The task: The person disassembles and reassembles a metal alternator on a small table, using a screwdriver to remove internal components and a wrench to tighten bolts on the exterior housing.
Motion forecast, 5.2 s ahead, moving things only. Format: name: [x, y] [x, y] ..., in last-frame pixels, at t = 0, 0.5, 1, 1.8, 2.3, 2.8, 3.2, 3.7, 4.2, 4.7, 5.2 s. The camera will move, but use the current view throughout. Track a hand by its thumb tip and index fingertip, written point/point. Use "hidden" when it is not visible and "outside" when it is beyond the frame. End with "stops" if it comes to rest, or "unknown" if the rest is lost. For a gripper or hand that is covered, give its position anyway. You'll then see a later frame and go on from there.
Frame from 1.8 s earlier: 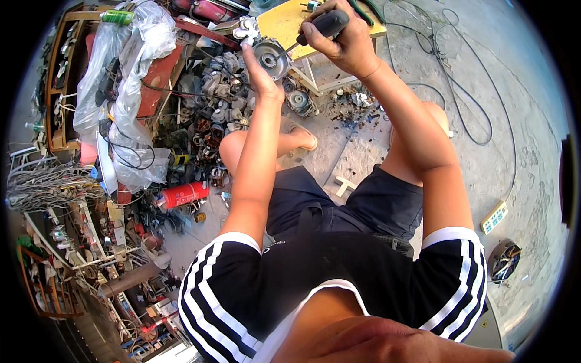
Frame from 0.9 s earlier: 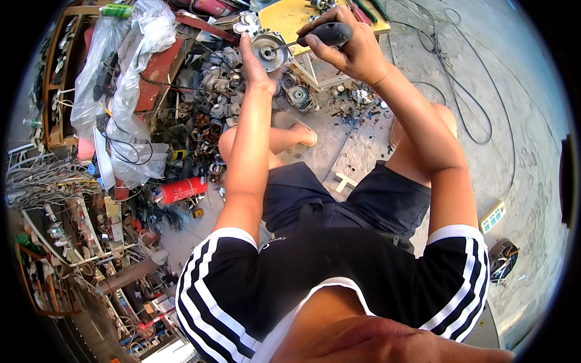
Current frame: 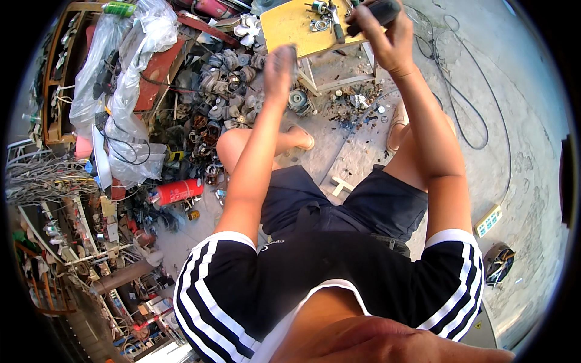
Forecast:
round metal motor end cover: [289, 64] [325, 95] [288, 107] [284, 84] [268, 74] [268, 74] hidden hidden hidden hidden hidden
large black-handled screwdriver: [359, 25] [362, 30] [349, 38] [314, 40] outside [279, 30] [289, 41] stops
small metal ring cap: [320, 25] [320, 25] [320, 25] [320, 25] [320, 25] [320, 25] [320, 25] [321, 23] [317, 10] [310, 13] [310, 12]
thin metal spring washer: hidden hidden hidden hidden [309, 26] [309, 26] [308, 24] [306, 21] [302, 17] [304, 16] [306, 15]
left hand: [289, 54]/[292, 49] [341, 101]/[328, 81] [291, 105]/[296, 108] [283, 88]/[286, 94] [245, 53]/[241, 53] [287, 22]/[286, 19] [315, 30]/[311, 25] [311, 24]/[307, 23] [304, 21]/[304, 21] stops
right hand: [359, 8]/[365, 9] [369, 4]/[377, 10] [357, 16]/[365, 15] [333, 31]/[340, 28] outside [300, 48]/[295, 38] [331, 30]/[328, 21] [328, 26]/[332, 21] [322, 10]/[327, 9] [317, 13]/[322, 12] [316, 12]/[322, 12]

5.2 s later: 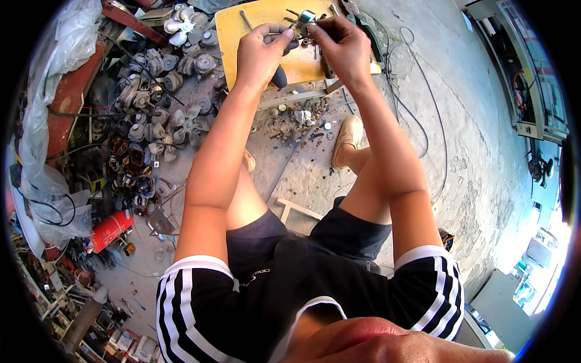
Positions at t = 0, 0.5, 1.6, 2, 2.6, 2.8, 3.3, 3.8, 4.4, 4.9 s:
small metal ring cap: [307, 30] [303, 32] [270, 47] [270, 49] hidden hidden hidden [286, 61] [255, 55] [255, 50]
thin metal spring washer: [297, 30] [292, 32] [323, 41] [319, 41] [299, 30] [301, 36] [326, 26] [306, 39] [256, 42] [272, 43]
left hand: [290, 34]/[287, 32] [288, 33]/[287, 31] [270, 32]/[280, 29] [273, 34]/[280, 28] [294, 34]/[295, 38] [300, 40]/[298, 47] [322, 81]/[308, 81] [292, 35]/[302, 43] [245, 27]/[260, 31] [250, 33]/[263, 29]
right hand: [310, 29]/[315, 28] [309, 30]/[311, 29] [317, 40]/[320, 32] [314, 38]/[317, 30] [309, 32]/[307, 37] [309, 33]/[307, 35] [334, 23]/[334, 30] [312, 34]/[317, 48] [294, 40]/[301, 34] [325, 26]/[325, 21]

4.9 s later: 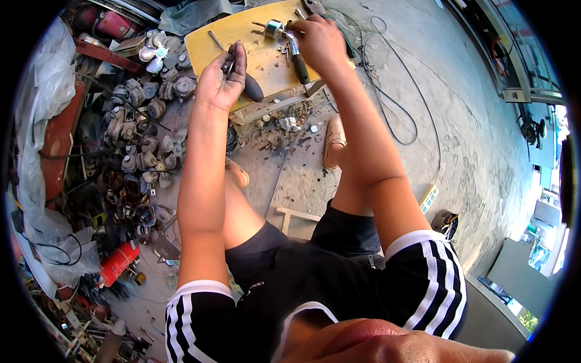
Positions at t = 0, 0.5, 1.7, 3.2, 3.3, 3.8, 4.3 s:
motor rotor with shaft: [274, 29] [274, 29] outside hidden hidden hidden hidden
small metal ring cap: [228, 68] [256, 68] hidden hidden hidden hidden hidden
thin metal spring washer: [243, 58] [259, 57] hidden hidden hidden hidden hidden
left hand: [221, 51]/[233, 46] [249, 51]/[257, 45] [193, 57]/[197, 57] [148, 87]/[150, 83] [148, 87]/[150, 83] [136, 89]/[140, 84] unknown
right hand: [292, 32]/[291, 27] [310, 44]/[303, 39] [281, 3]/outside unknown

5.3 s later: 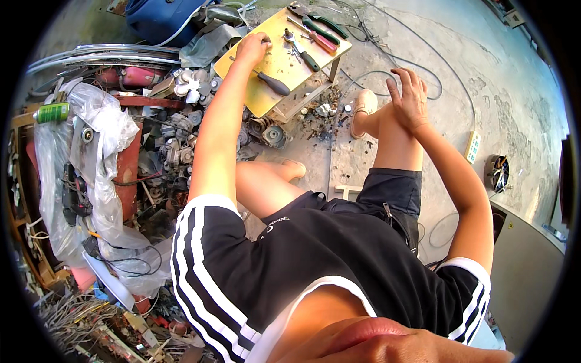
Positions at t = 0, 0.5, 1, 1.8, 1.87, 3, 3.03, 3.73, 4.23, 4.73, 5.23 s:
left hand: [270, 45]/[266, 42] [256, 36]/[253, 33] [292, 50]/[282, 48] [284, 46]/[282, 45] [290, 51]/[284, 48] [286, 45]/[283, 43] [283, 43]/[281, 43] [71, 144]/[70, 146] [77, 128]/[77, 125] [240, 25]/[243, 14] [305, 40]/[305, 35]

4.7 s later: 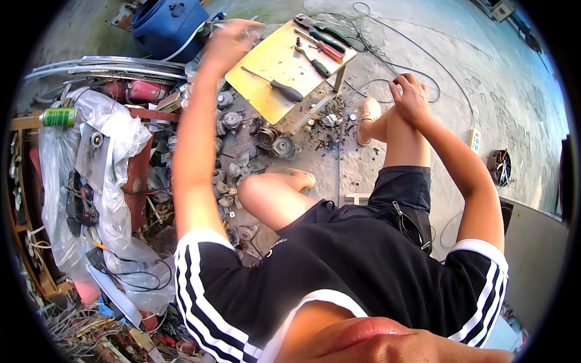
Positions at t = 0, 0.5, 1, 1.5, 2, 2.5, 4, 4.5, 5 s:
red-handled screwdriver: [322, 46] [322, 46] [322, 46] [322, 46] [324, 43] [310, 55] stops
left hand: [255, 35]/[258, 25] [312, 52]/[311, 47] [315, 54]/[311, 48] [312, 42]/[314, 36] [309, 42]/[315, 41] [312, 48]/[313, 42] [88, 164]/[93, 158] [67, 154]/[79, 154] [152, 185]/[142, 179]
right hand: [392, 84]/[396, 83] [395, 84]/[399, 84] [396, 84]/[400, 85] [393, 84]/[397, 85] [393, 85]/[396, 87] [395, 85]/[398, 87] [396, 87]/[396, 85] [409, 89]/[410, 87] [402, 88]/[402, 84]

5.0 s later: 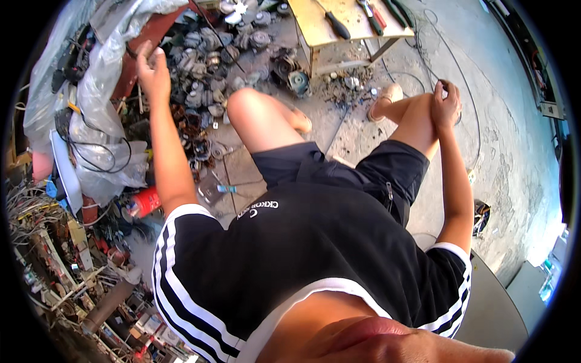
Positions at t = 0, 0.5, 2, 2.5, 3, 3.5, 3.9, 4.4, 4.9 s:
large black-handled screwdriver: [330, 17] [330, 17] [330, 17] [330, 17] [330, 17] [330, 17] [330, 17] [331, 17] [340, 24]
finned metal motor: hidden hidden [197, 89] [189, 69] [206, 96] [203, 131] [193, 164] [194, 108] [283, 6]
left hand: [159, 49]/[150, 42] [201, 91]/[197, 85] [207, 87]/[194, 88] [193, 74]/[179, 67] [208, 98]/[201, 107] [195, 132]/[201, 139] [185, 168]/[189, 169] [176, 116]/[188, 107] [264, 3]/[272, 5]
right hand: [440, 85]/[441, 83] [441, 87]/[443, 83] [439, 81]/[441, 78] [439, 85]/[441, 86] [437, 86]/[441, 84] [365, 29]/[369, 14] [370, 25]/[370, 8] [338, 24]/[346, 16] [338, 37]/[341, 22]

